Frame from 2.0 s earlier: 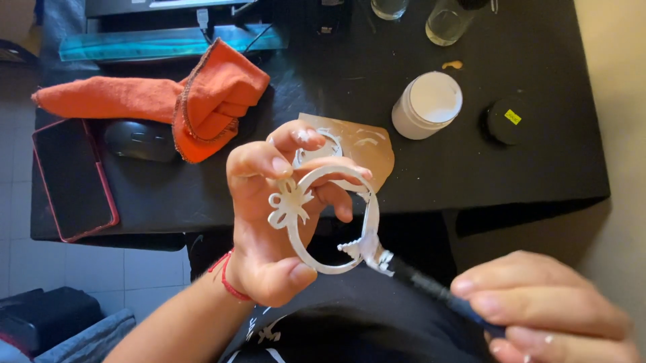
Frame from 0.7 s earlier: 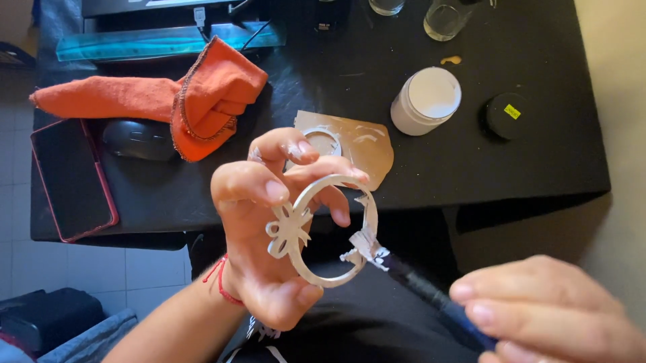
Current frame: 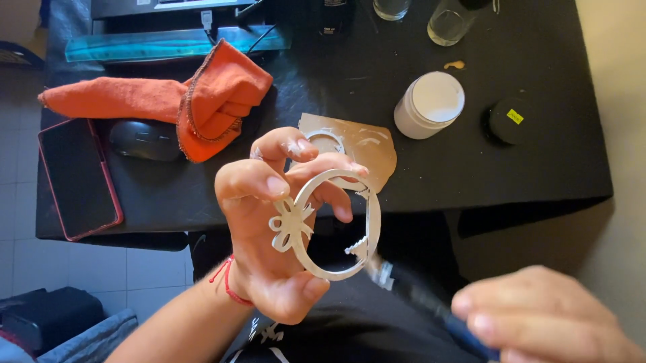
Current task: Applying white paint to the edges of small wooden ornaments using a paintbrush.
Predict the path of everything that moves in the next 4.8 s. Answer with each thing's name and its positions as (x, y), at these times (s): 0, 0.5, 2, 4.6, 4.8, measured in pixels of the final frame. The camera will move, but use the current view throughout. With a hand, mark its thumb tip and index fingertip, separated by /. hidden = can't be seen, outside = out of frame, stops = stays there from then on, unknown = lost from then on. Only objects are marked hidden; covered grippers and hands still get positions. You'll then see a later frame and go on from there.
wooden ring ornament with bow and trees: (328, 224) (326, 221) (340, 239) (332, 236) (339, 249)
blue-handled paintbrush: (434, 308) (455, 306) (442, 293) (504, 275) (476, 285)
left hand: (321, 280)/(279, 190) (321, 276)/(275, 185) (336, 292)/(306, 210) (286, 258)/(327, 170) (298, 278)/(337, 183)
right hand: (510, 361)/(492, 337) outside/(506, 334) (526, 353)/(499, 321) (599, 345)/(613, 300) (556, 350)/(563, 297)

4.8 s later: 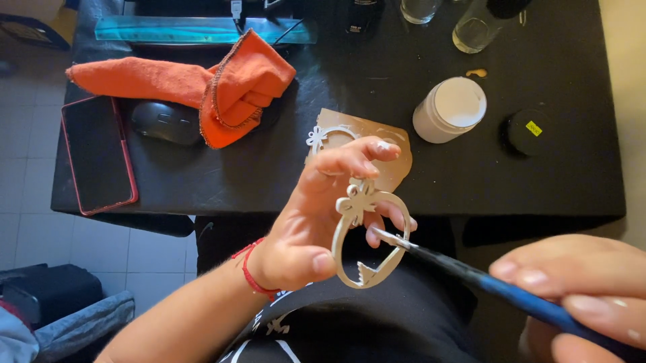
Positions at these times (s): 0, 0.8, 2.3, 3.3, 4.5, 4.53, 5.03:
blue-handled paintbrush: (495, 286) (488, 274) (494, 274) (499, 291) (472, 298) (472, 300) (472, 268)
left hand: (330, 260)/(369, 173) (335, 270)/(368, 178) (348, 273)/(371, 182) (351, 269)/(368, 179) (362, 272)/(372, 184) (361, 272)/(371, 184) (364, 273)/(378, 188)
right hand: (574, 355)/(585, 303) (577, 329)/(586, 298) (609, 341)/(602, 295) (632, 357)/(590, 303) (576, 359)/(572, 334) (574, 361)/(571, 336) (573, 308)/(563, 294)

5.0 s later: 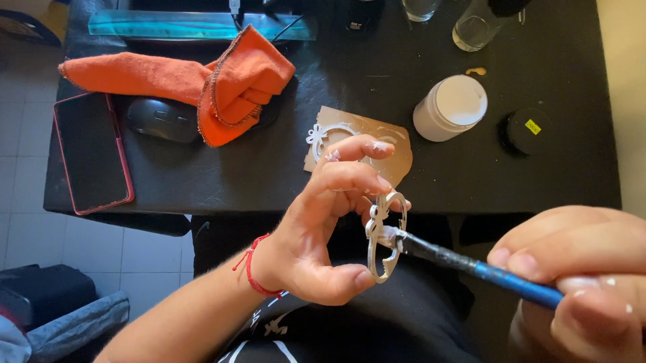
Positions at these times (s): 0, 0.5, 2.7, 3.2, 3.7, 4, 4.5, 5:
wooden ring ornament with bow and trees: (387, 236) (386, 237) (395, 161) (397, 156) (397, 156) (402, 169) (628, 151) outside
white ring ornament with bow: (330, 137) (330, 137) (330, 137) (330, 137) (330, 137) (345, 170) (531, 144) (613, 69)
blue-handled paintbrush: (479, 269) (483, 290) hidden hidden (640, 178) outside outside outside
brown cardboard piece: (363, 137) (363, 137) (363, 137) (363, 137) (398, 149) (413, 166) outside outside
left hand: (371, 275)/(384, 189) (371, 276)/(382, 190) (400, 191)/(419, 153) (338, 153)/(386, 121) (323, 183)/(373, 117) (316, 193)/(364, 134) (479, 188)/(564, 83) (587, 109)/(606, 38)
right hand: (583, 310)/(572, 296) (570, 337)/(581, 314) unknown

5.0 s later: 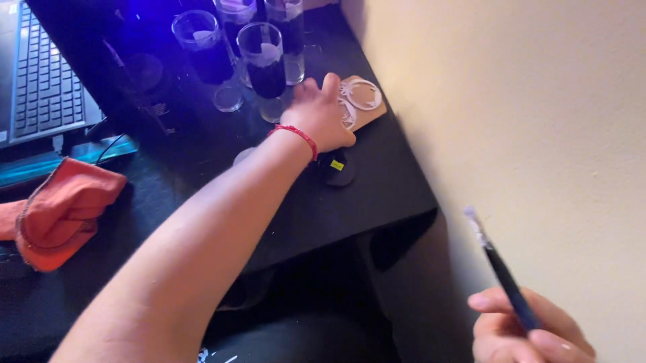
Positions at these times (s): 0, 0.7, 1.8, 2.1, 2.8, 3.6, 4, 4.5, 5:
wooden ring ornament with bow and trees: (362, 96) (349, 63) (340, 64) (336, 63) (333, 37) stops
white ring ornament with bow: (346, 114) (349, 87) (341, 92) (344, 90) (348, 57) stops
blue-handled paintbrush: (505, 277) (418, 212) (399, 127) (397, 125) (370, 106) (349, 95) stops
brown cardboard piece: (356, 105) (349, 74) (341, 80) (341, 78) (340, 48) stops
white paint jar: (244, 157) (244, 157) (244, 157) (244, 157) (244, 157) (263, 165) (370, 73) (382, 80) (395, 85)
black lid with yellow sticker: (337, 168) (337, 168) (337, 168) (337, 168) (337, 168) (337, 168) (337, 168) (337, 168) (354, 138)
left hand: (348, 144)/(335, 95) (361, 97)/(332, 70) (342, 138)/(324, 113) (340, 130)/(325, 108) (330, 128)/(316, 132) (274, 188)/(258, 130) (380, 95)/(364, 41) (390, 102)/(377, 51) (357, 171)/(354, 133)
right hand: (540, 339)/(475, 296) (421, 260)/(397, 237) (400, 169)/(397, 150) (398, 169)/(395, 149) (378, 140)/(377, 114) (375, 131)/(382, 108) (400, 163)/(395, 153) (353, 165)/(369, 139) (380, 153)/(386, 133)

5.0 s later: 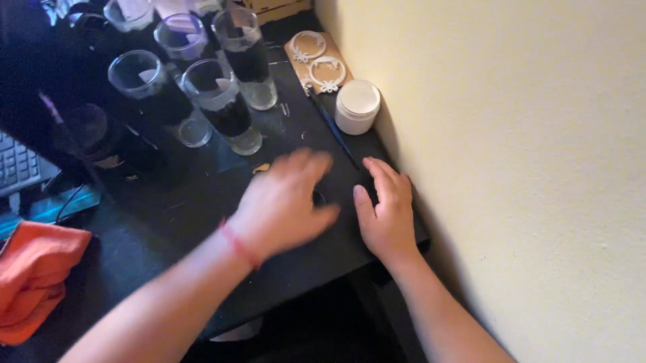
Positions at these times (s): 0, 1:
black lid with yellow sticker: (330, 171) (368, 99)
left hand: (334, 212)/(328, 168) (381, 120)/(362, 84)
right hand: (359, 188)/(365, 163) (369, 190)/(364, 180)

